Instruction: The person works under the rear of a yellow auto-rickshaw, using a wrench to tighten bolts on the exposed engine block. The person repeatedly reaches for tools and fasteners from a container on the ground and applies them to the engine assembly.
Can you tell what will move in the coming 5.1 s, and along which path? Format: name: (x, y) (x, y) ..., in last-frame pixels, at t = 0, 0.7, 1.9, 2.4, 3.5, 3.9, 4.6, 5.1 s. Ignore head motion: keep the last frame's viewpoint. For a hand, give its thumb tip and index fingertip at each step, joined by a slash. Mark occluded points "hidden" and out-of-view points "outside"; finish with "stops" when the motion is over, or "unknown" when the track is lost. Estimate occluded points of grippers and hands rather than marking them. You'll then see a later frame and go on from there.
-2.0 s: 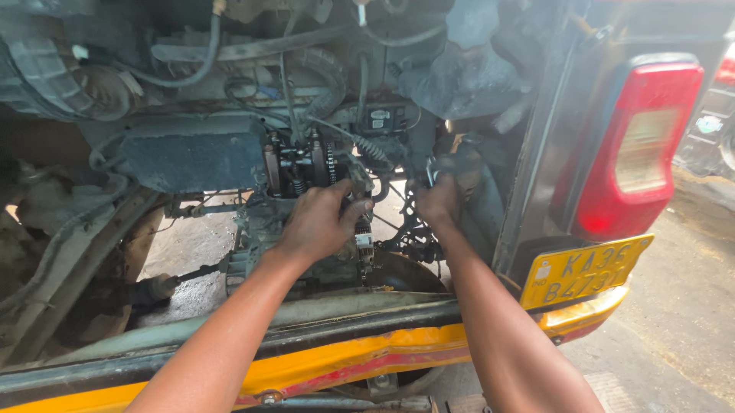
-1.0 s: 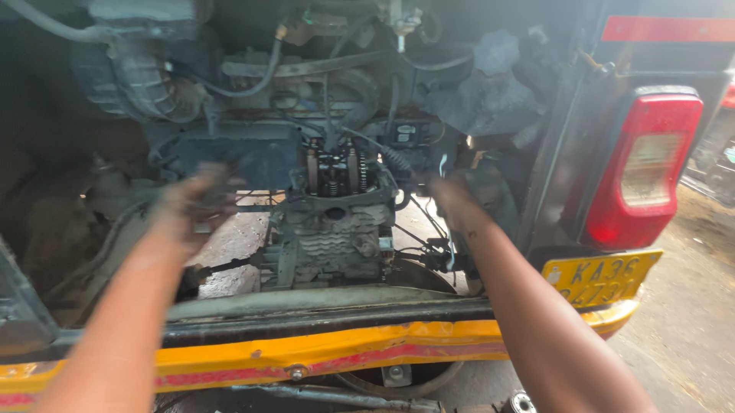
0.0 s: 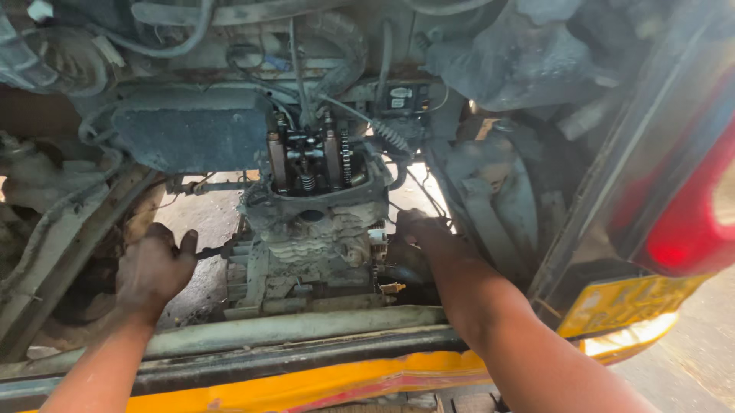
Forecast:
silver combination wrench: hidden hidden hidden (427, 259) (427, 253) (428, 251) (412, 249) (413, 252)
left hand: (191, 238)/(170, 247) (206, 248)/(187, 249) (211, 261)/(192, 254) (209, 264)/(187, 282) stops
right hand: (405, 238)/(403, 233) (406, 225)/(414, 221) (361, 111)/(372, 115) (408, 252)/(411, 257) (409, 233)/(423, 225) (394, 215)/(400, 216) (384, 216)/(386, 222) (385, 218)/(387, 226)

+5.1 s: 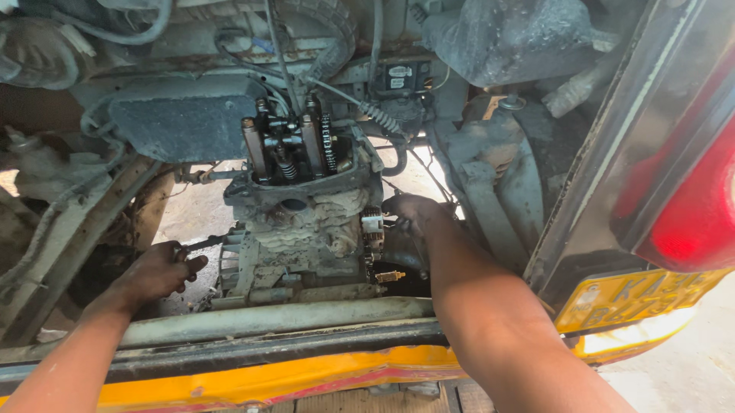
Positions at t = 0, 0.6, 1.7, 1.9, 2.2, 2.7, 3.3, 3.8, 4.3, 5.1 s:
silver combination wrench: (415, 243) (407, 243) (430, 234) (437, 251) (461, 333) outside (525, 371) outside outside outside
small steel socket tool: hidden hidden (191, 240) (233, 263) (289, 314) outside outside outside outside outside
left hand: (205, 260)/(189, 271) (207, 262)/(185, 265) (213, 228)/(191, 221) (257, 266)/(243, 254) (319, 328)/(281, 329) outside outside outside outside/(427, 399) outside
right hand: (385, 209)/(388, 216) (388, 208)/(387, 216) (409, 180)/(395, 186) (413, 192)/(393, 191) (383, 265)/(378, 286) outside (531, 396)/(543, 394) outside outside outside

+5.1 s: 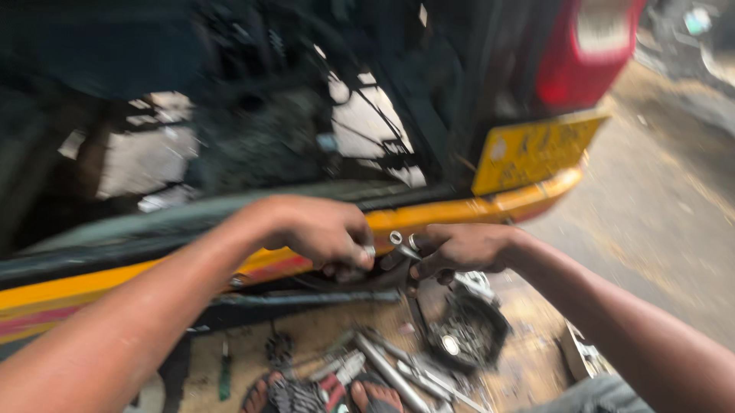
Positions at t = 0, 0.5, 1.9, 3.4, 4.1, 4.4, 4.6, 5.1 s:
silver combination wrench: (432, 263) (356, 270) (376, 275) (372, 152) (372, 146) (384, 148) (383, 169) (374, 177)
small steel socket tool: (366, 251) hidden hidden (296, 91) (307, 44) hidden hidden hidden
striped rag: (296, 397) (296, 397) (264, 376) hidden hidden hidden hidden hidden
left hand: (370, 264)/(355, 271) (300, 356)/(277, 345) (313, 296)/(314, 286) (280, 111)/(283, 103) (306, 55)/(295, 37) (172, 105)/(169, 115) (207, 174)/(214, 169) (205, 172)/(193, 170)
right hand: (415, 273)/(399, 273) (320, 281)/(314, 288) (330, 280)/(316, 278) (317, 92)/(309, 101) (338, 49)/(327, 69) (387, 92)/(384, 91) (381, 124)/(377, 125) (370, 141)/(363, 147)

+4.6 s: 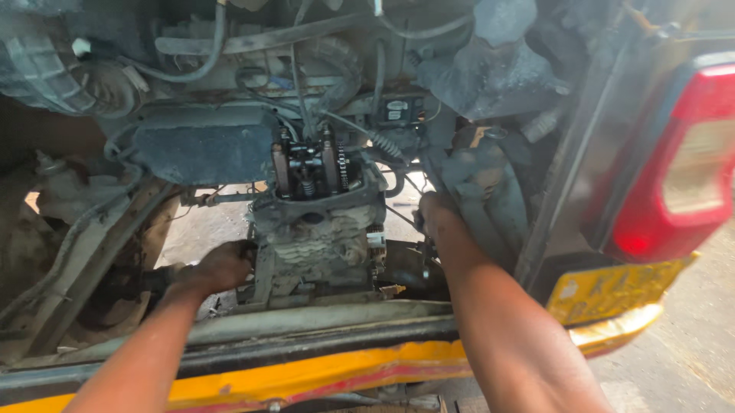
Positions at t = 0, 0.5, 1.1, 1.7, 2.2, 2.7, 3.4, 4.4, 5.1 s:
silver combination wrench: (426, 247) (416, 253) (415, 263) (404, 255) (401, 252) (410, 247) (408, 231) hidden hidden
left hand: (250, 255)/(256, 247) (248, 246)/(237, 242) (239, 253)/(227, 252) (231, 249)/(229, 254) (254, 227)/(233, 222) (231, 243)/(230, 230) (245, 247)/(247, 242) (257, 237)/(257, 252) (265, 234)/(264, 249)
right hand: (427, 200)/(422, 201) (413, 214)/(406, 220) (410, 217)/(408, 228) (404, 217)/(398, 223) (407, 211)/(399, 217) (409, 211)/(401, 217) (411, 214)/(406, 219) (409, 217)/(409, 221) (409, 211)/(414, 219)

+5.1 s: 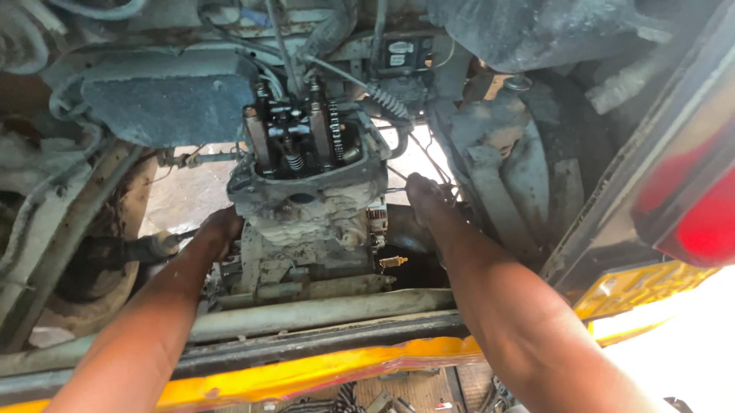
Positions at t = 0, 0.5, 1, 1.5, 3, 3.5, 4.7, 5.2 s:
silver combination wrench: hidden hidden (428, 235) (421, 235) (412, 208) hidden (431, 242) (430, 219)
left hand: (254, 206)/(254, 222) (241, 227)/(241, 239) (239, 201)/(234, 229) (233, 217)/(234, 233) (238, 221)/(238, 228) (229, 215)/(235, 224) (234, 232)/(241, 225) (253, 213)/(252, 218)
right hand: (417, 176)/(422, 184) (414, 187)/(421, 195) (425, 170)/(429, 185) (419, 178)/(416, 187) (414, 183)/(408, 189) (406, 181)/(403, 188) (417, 186)/(411, 196) (414, 185)/(410, 196)

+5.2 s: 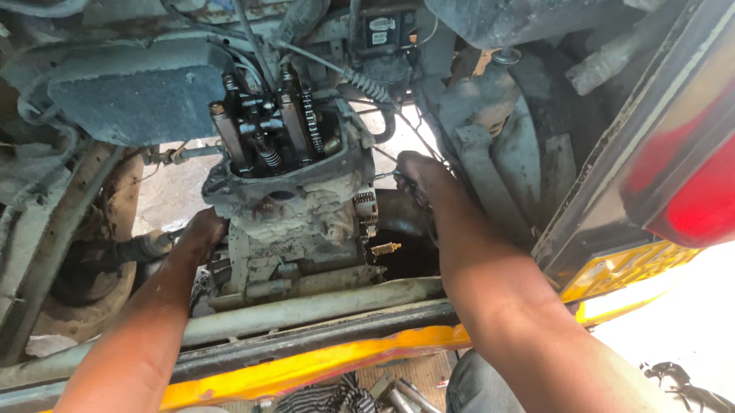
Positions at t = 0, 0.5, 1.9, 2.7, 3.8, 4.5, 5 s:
silver combination wrench: (420, 204) (419, 223) (417, 221) hidden (409, 236) (413, 221) (411, 222)
left hand: (237, 209)/(237, 213) (230, 219)/(232, 219) (217, 224)/(220, 223) (224, 235)/(221, 235) (206, 253)/(208, 249) (215, 221)/(210, 223) (219, 215)/(218, 213)

